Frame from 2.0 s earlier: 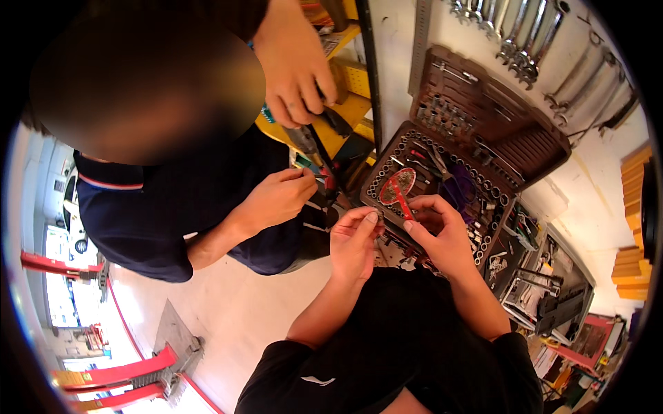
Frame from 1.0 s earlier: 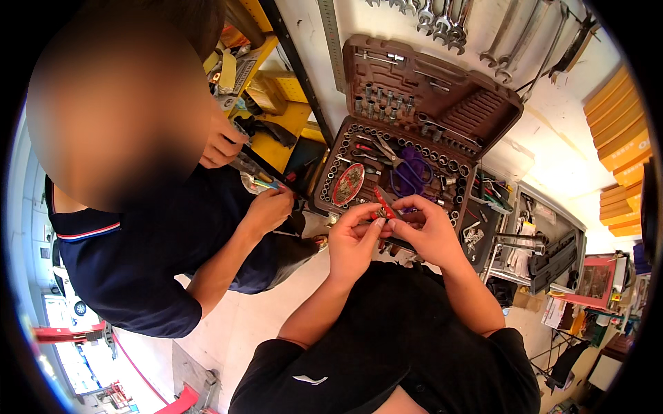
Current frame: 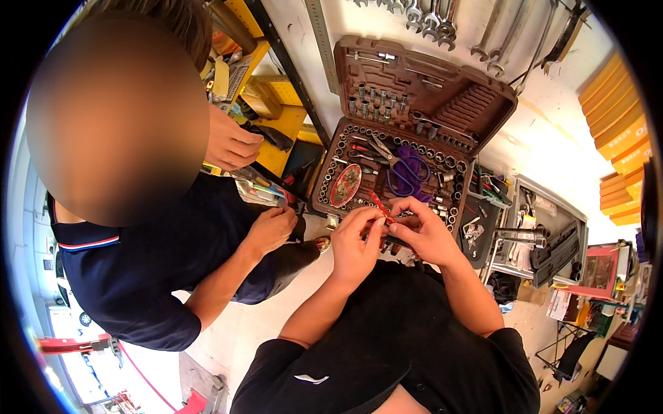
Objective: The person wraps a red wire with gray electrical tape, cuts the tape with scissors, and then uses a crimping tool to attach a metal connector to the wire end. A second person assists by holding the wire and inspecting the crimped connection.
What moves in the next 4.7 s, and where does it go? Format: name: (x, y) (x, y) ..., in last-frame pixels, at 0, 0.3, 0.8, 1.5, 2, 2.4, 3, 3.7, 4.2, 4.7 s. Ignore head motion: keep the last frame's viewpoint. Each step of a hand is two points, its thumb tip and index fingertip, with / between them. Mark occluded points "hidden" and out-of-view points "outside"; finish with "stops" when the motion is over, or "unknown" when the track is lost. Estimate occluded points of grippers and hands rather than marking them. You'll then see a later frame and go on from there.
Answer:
roll of gray tape with red backing: (387, 212) (391, 212) (392, 215) (389, 217) (390, 215) (391, 213) (391, 209) (396, 202) (394, 200) (389, 194)
left hand: (381, 221)/(382, 214) (379, 221)/(380, 213) (370, 215)/(370, 201) (377, 225)/(375, 212) (380, 224)/(379, 213) (381, 222)/(380, 213) (378, 219)/(379, 207) (374, 214)/(377, 207) (373, 214)/(376, 206) (372, 221)/(371, 214)

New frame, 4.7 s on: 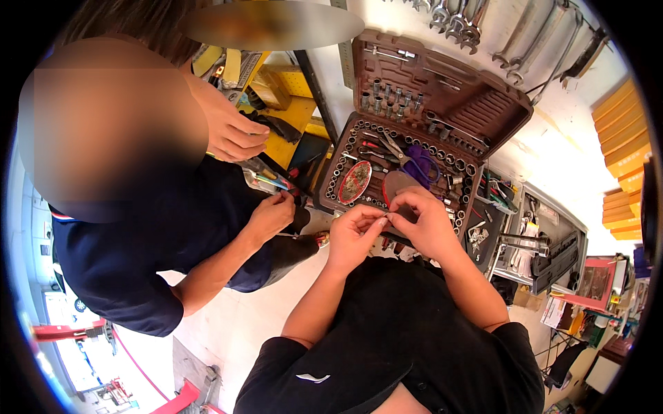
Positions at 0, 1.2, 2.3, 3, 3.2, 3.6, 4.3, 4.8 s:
roll of gray tape with red backing: (402, 195) (306, 195) (320, 187) (325, 189) (325, 189) (325, 189) (330, 189) (333, 191)
small metal connector piece: (386, 216) (309, 247) (312, 241) (316, 239) (317, 238) (315, 238) (316, 237) (325, 235)
left hand: (383, 221)/(382, 214) (304, 258)/(298, 258) (316, 246)/(298, 238) (318, 248)/(304, 233) (320, 251)/(307, 233) (319, 251)/(306, 233) (316, 252)/(306, 232) (314, 243)/(301, 225)
right hand: (394, 218)/(397, 208) (321, 253)/(307, 247) (320, 246)/(306, 237) (323, 247)/(310, 237) (323, 247)/(310, 237) (322, 248)/(309, 237) (325, 247)/(311, 235) (335, 238)/(328, 224)

